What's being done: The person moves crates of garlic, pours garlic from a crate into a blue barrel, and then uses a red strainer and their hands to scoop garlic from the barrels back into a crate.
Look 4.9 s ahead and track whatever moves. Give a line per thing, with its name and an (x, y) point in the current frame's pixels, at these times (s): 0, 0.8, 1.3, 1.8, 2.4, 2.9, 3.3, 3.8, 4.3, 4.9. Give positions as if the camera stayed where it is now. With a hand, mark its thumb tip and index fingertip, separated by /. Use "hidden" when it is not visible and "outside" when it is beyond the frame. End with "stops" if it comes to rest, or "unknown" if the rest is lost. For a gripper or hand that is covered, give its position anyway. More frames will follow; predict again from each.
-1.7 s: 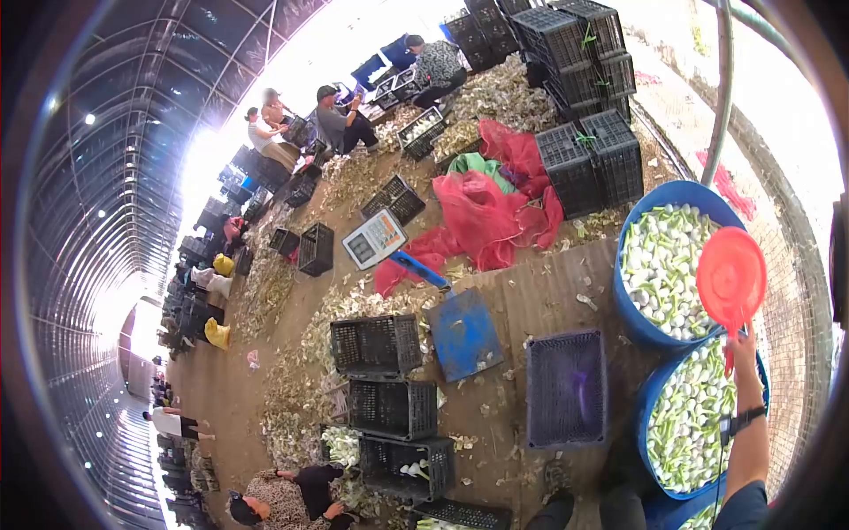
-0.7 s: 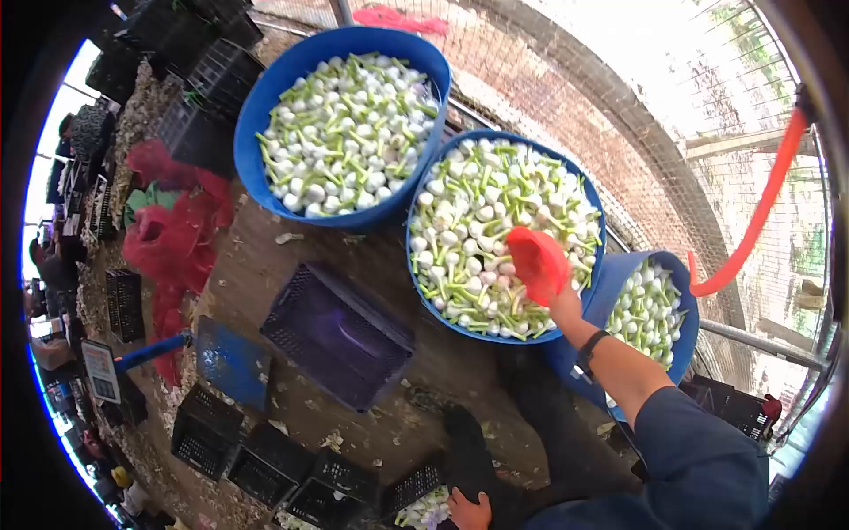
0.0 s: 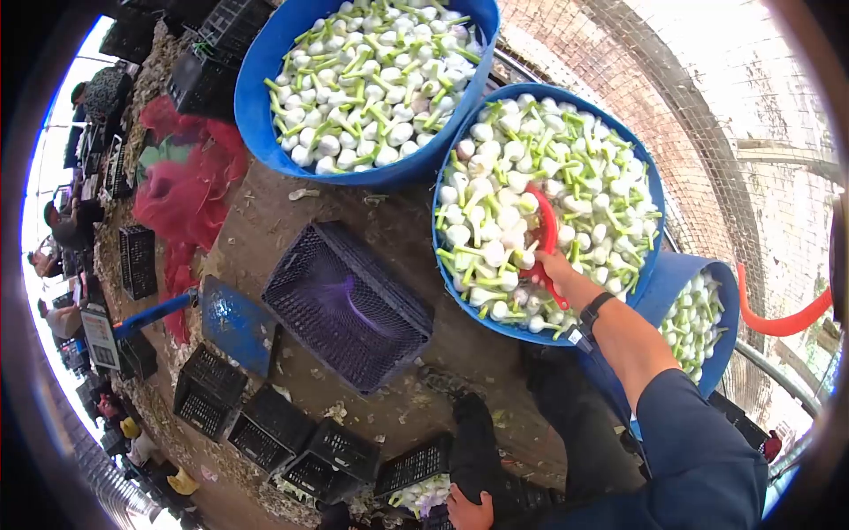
red plastic strainer: (541, 236) (583, 263) (360, 321) (326, 329) (553, 253) (532, 221) (532, 216) (549, 225) (526, 260) (330, 302)
bunch of garlic bulbs: hidden (551, 248) (391, 288) (338, 297) stops
left hand: (484, 494)/(451, 486) (473, 506)/(443, 498) (420, 513)/(402, 504) (404, 510)/(390, 503) (424, 504)/(404, 494) (441, 496)/(416, 489) (444, 493)/(419, 489) (451, 496)/(425, 491) (448, 502)/(423, 496) (399, 490)/(381, 481)
right hand: (534, 254)/(531, 258) (608, 303)/(601, 303) (377, 360)/(402, 317) (358, 363)/(353, 322) (546, 308)/(588, 281) (522, 243)/(527, 236) (518, 234)/(516, 237) (572, 262)/(567, 265) (560, 307)/(556, 301) (356, 352)/(364, 309)

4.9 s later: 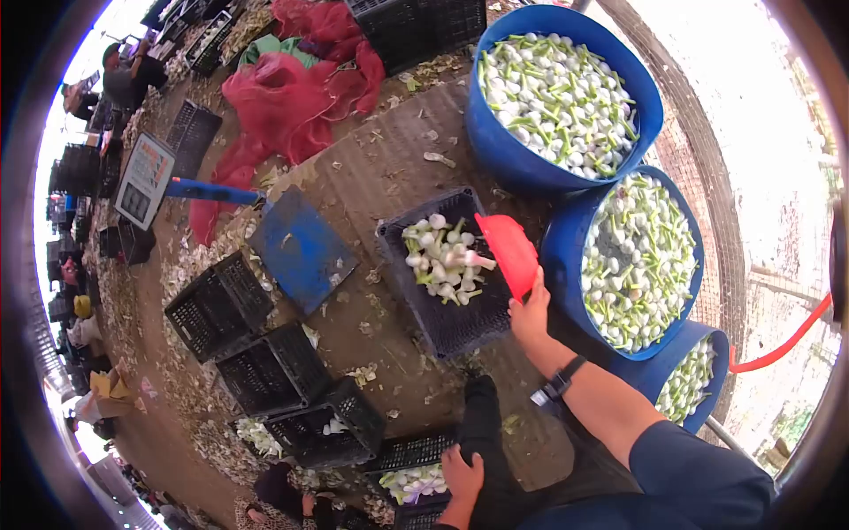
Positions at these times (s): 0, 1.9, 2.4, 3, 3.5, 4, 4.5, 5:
red plastic strainer: (511, 256) (557, 342) (554, 341) (557, 342) (562, 340) (588, 375) (642, 357) (641, 296)
left hand: (475, 454)/(455, 443) (435, 247)/(435, 233) (453, 314)/(450, 310) (448, 287)/(446, 281) (504, 323)/(496, 313) (533, 402)/(521, 390) (577, 389)/(572, 383) (531, 457)/(514, 448)
right hand: (516, 304)/(543, 270) (570, 366)/(569, 362) (569, 367)/(568, 367) (572, 367)/(571, 365) (577, 373)/(576, 366) (599, 404)/(601, 389) (661, 378)/(655, 379) (647, 318)/(663, 303)

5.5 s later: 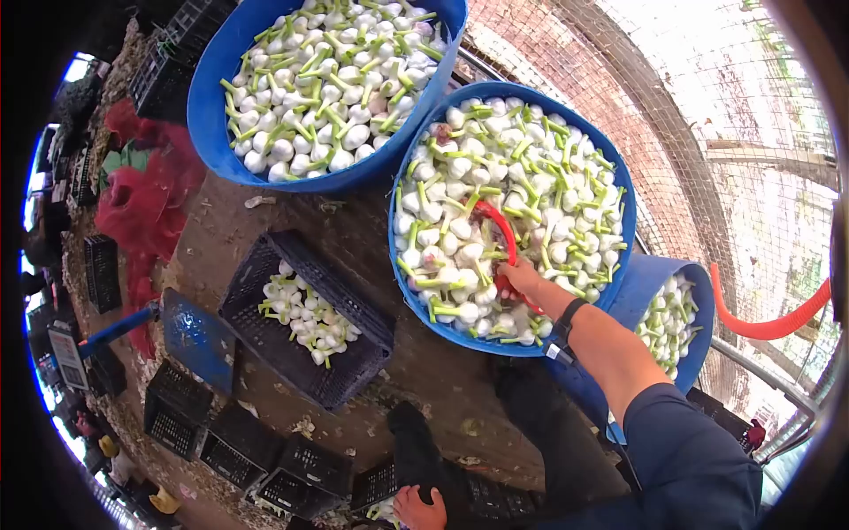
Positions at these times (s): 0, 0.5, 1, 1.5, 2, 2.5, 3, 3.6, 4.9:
red plastic strainer: (497, 245) (481, 244) (521, 249) (294, 331) (330, 325) (569, 217) (508, 213) (532, 221) (322, 336)
left hand: (433, 490)/(416, 487) (433, 490)/(417, 487) (426, 496)/(410, 491) (399, 504)/(387, 498) (397, 504)/(385, 497) (410, 496)/(397, 490) (415, 490)/(404, 486) (421, 492)/(408, 486) (290, 360)/(267, 349)
right hand: (500, 269)/(496, 272) (509, 270)/(504, 277) (553, 286)/(548, 288) (327, 373)/(337, 325) (362, 378)/(389, 334) (569, 254)/(597, 236) (493, 214)/(488, 218) (550, 263)/(541, 266) (340, 388)/(358, 351)

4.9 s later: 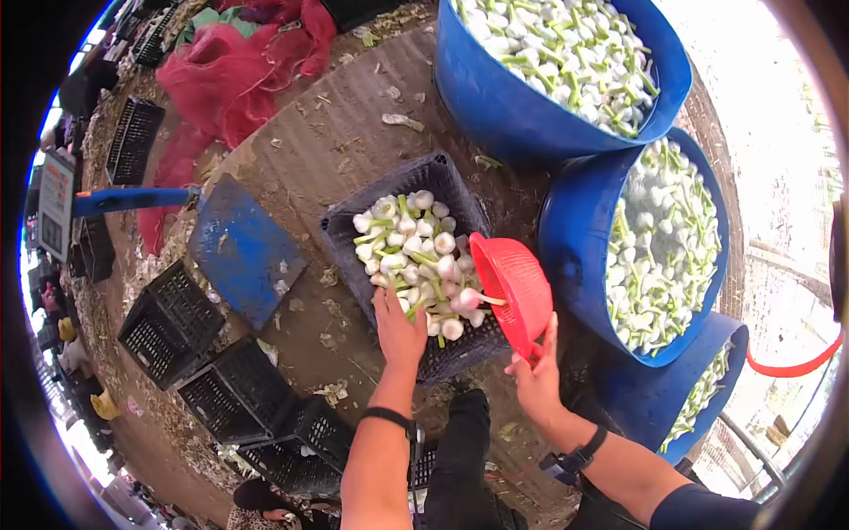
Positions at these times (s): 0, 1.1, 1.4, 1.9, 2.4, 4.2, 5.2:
red plastic strainer: (512, 291) (564, 333) (576, 327) (582, 330) (579, 333) (686, 396) (683, 392)
left hand: (420, 311)/(391, 289) (470, 313)/(459, 293) (404, 272)/(386, 261) (428, 280)/(418, 271) (441, 277)/(428, 261) (529, 529)/(519, 519) (567, 518)/(559, 510)
right hand: (518, 358)/(558, 318) (581, 383)/(601, 351) (591, 375)/(595, 361) (594, 379)/(597, 365) (595, 381)/(597, 364) (682, 409)/(689, 406) (677, 397)/(673, 394)

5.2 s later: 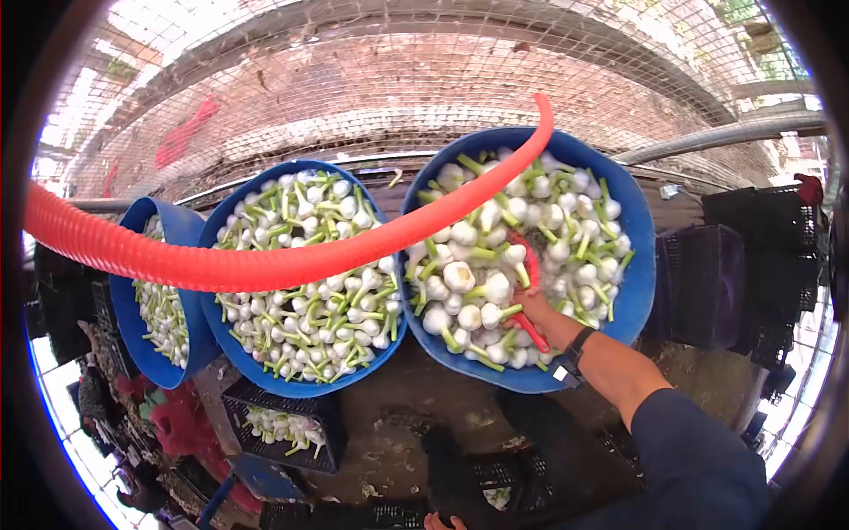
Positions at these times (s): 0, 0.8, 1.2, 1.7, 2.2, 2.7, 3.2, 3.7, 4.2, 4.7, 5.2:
red plastic strainer: (521, 276) (545, 272) (470, 356) (263, 477) (296, 465) (512, 349) (531, 289) (525, 293) (514, 295) (556, 293) (375, 415)
left hand: (453, 517)/(435, 514) (461, 522)/(441, 517) outside outside outside outside/(427, 527) (475, 524)/(460, 524) (491, 517)/(471, 517) (491, 516)/(471, 516) (480, 520)/(461, 517) outside
right hand: (512, 296)/(510, 294) (573, 304)/(565, 310) (522, 394)/(517, 382) (274, 487)/(266, 466) (309, 479)/(301, 459) (537, 392)/(562, 352) (544, 305)/(546, 276) (527, 308)/(521, 306) (545, 302)/(538, 303) (592, 307)/(583, 307) (421, 433)/(419, 433)

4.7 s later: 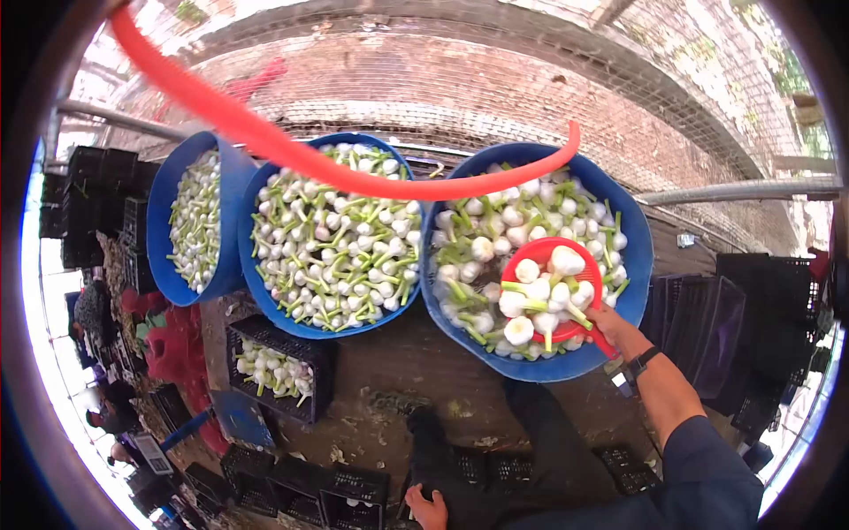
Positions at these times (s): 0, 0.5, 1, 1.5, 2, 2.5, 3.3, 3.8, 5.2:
red plastic strainer: (552, 291) (374, 350) (274, 370) (282, 376) (558, 282) (508, 274) (514, 278) (546, 279) (290, 377)
left hand: (435, 492)/(419, 485) (391, 507)/(378, 503) (402, 519)/(397, 518) (395, 507)/(390, 503) (409, 482)/(395, 475) (424, 479)/(410, 474) (428, 477)/(413, 474) (433, 481)/(416, 476) (363, 497)/(353, 494)
right hand: (580, 309)/(573, 309) (409, 372)/(406, 374) (282, 385)/(288, 358) (297, 393)/(301, 371) (571, 312)/(598, 284) (515, 291)/(515, 280) (519, 292)/(516, 287) (572, 304)/(566, 299) (302, 391)/(303, 366)

